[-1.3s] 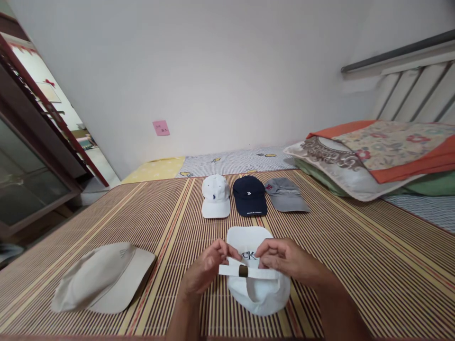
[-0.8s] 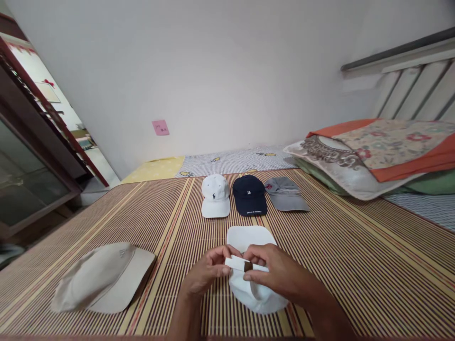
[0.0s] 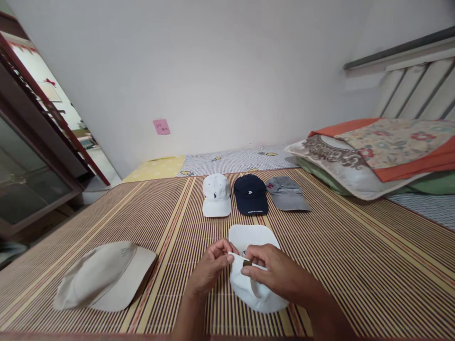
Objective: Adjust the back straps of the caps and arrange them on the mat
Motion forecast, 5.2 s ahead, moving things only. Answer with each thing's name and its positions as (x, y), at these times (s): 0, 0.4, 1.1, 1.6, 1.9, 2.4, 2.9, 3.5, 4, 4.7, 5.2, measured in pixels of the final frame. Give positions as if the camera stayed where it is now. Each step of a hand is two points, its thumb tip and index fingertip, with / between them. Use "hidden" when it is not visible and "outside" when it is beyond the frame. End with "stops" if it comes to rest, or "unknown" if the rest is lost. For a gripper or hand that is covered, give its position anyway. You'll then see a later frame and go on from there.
white CK cap: (257, 272) (256, 270) (255, 270) (255, 271) (255, 271) (255, 271) (254, 271) (257, 270) (252, 272) (238, 262) (251, 261)
left hand: (234, 256)/(229, 257) (232, 253)/(228, 253) (234, 262)/(232, 266) (227, 256)/(223, 272) (223, 242)/(228, 254) (223, 238)/(225, 250) (229, 264)/(235, 250) (231, 273)/(237, 253) (231, 252)/(236, 257) (216, 234)/(217, 234) (212, 235)/(221, 236)
right hand: (244, 269)/(253, 274) (241, 254)/(251, 265) (256, 265)/(259, 277) (267, 257)/(268, 265) (275, 229)/(273, 237) (274, 232)/(272, 237) (274, 231)/(272, 236) (267, 238)/(268, 244) (278, 232)/(269, 251) (275, 262)/(262, 265) (288, 232)/(264, 229)

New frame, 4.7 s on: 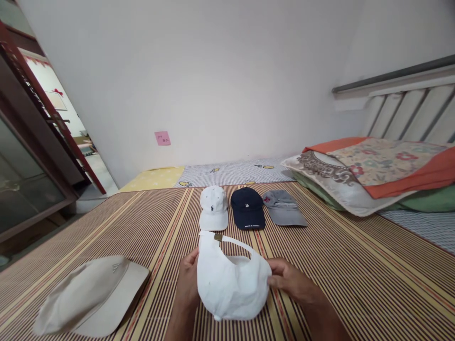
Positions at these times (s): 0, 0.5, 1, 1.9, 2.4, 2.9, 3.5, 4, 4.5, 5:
white CK cap: (233, 281) (246, 280) (253, 279) (252, 277) (252, 277) (253, 278) (246, 278) (246, 279) (242, 276) (231, 270)
left hand: (213, 250)/(214, 250) (208, 252)/(217, 252) (211, 247)/(225, 246) (206, 246)/(226, 235) (219, 250)/(258, 242) (220, 248)/(264, 242) (217, 252)/(247, 246) (216, 251)/(245, 244) (211, 250)/(239, 242) (199, 247)/(234, 242)
right hand: (270, 282)/(258, 285) (283, 250)/(261, 245) (288, 241)/(251, 239) (269, 240)/(240, 241) unknown

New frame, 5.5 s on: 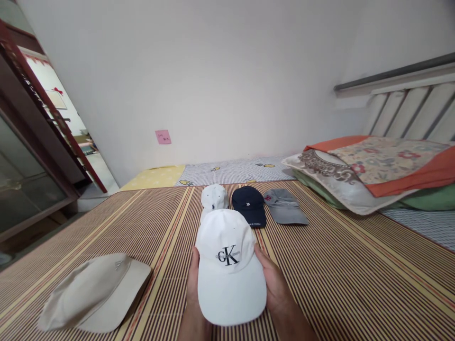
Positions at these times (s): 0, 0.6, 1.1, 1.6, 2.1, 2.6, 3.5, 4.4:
white CK cap: (230, 266) (242, 258) (255, 249) (252, 239) (223, 224) (290, 240) (305, 256) (302, 262)
left hand: (200, 244)/(227, 238) (214, 246)/(227, 238) (228, 251)/(235, 244) (230, 257)/(229, 248) (216, 252)/(211, 240) (280, 264)/(271, 251) (303, 287)/(299, 277) (298, 292)/(289, 276)
right hand: (252, 242)/(241, 237) (258, 240)/(240, 238) (274, 236)/(256, 232) (286, 236)/(274, 231) (317, 244)/(311, 239) (371, 242)/(366, 241) (361, 240)/(364, 239) (359, 238)/(361, 237)

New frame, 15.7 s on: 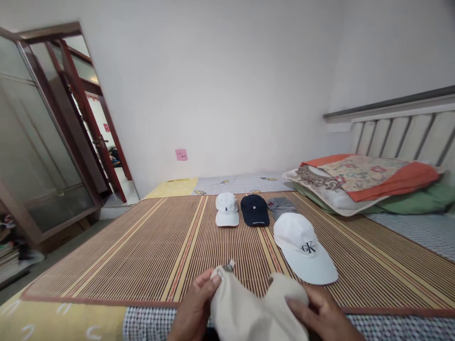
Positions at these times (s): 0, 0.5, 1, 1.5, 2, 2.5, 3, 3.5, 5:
beige cap: (257, 311) (252, 269) (250, 267) (253, 254) (248, 246) (248, 247) (251, 247) (252, 249) (256, 250)
left hand: (222, 275)/(225, 278) (234, 252)/(231, 262) (243, 247)/(235, 253) (246, 245)/(244, 251) (236, 239)/(237, 245) (238, 238)/(238, 245) (240, 238)/(239, 244) (241, 237)/(241, 246) (248, 243)/(246, 248)
right hand: (280, 291)/(271, 283) (266, 262)/(259, 261) (255, 253)/(256, 255) (253, 235)/(250, 230) (259, 222)/(258, 233) (248, 237)/(252, 247) (249, 238)/(255, 250) (252, 243)/(256, 251) (254, 242)/(257, 248)

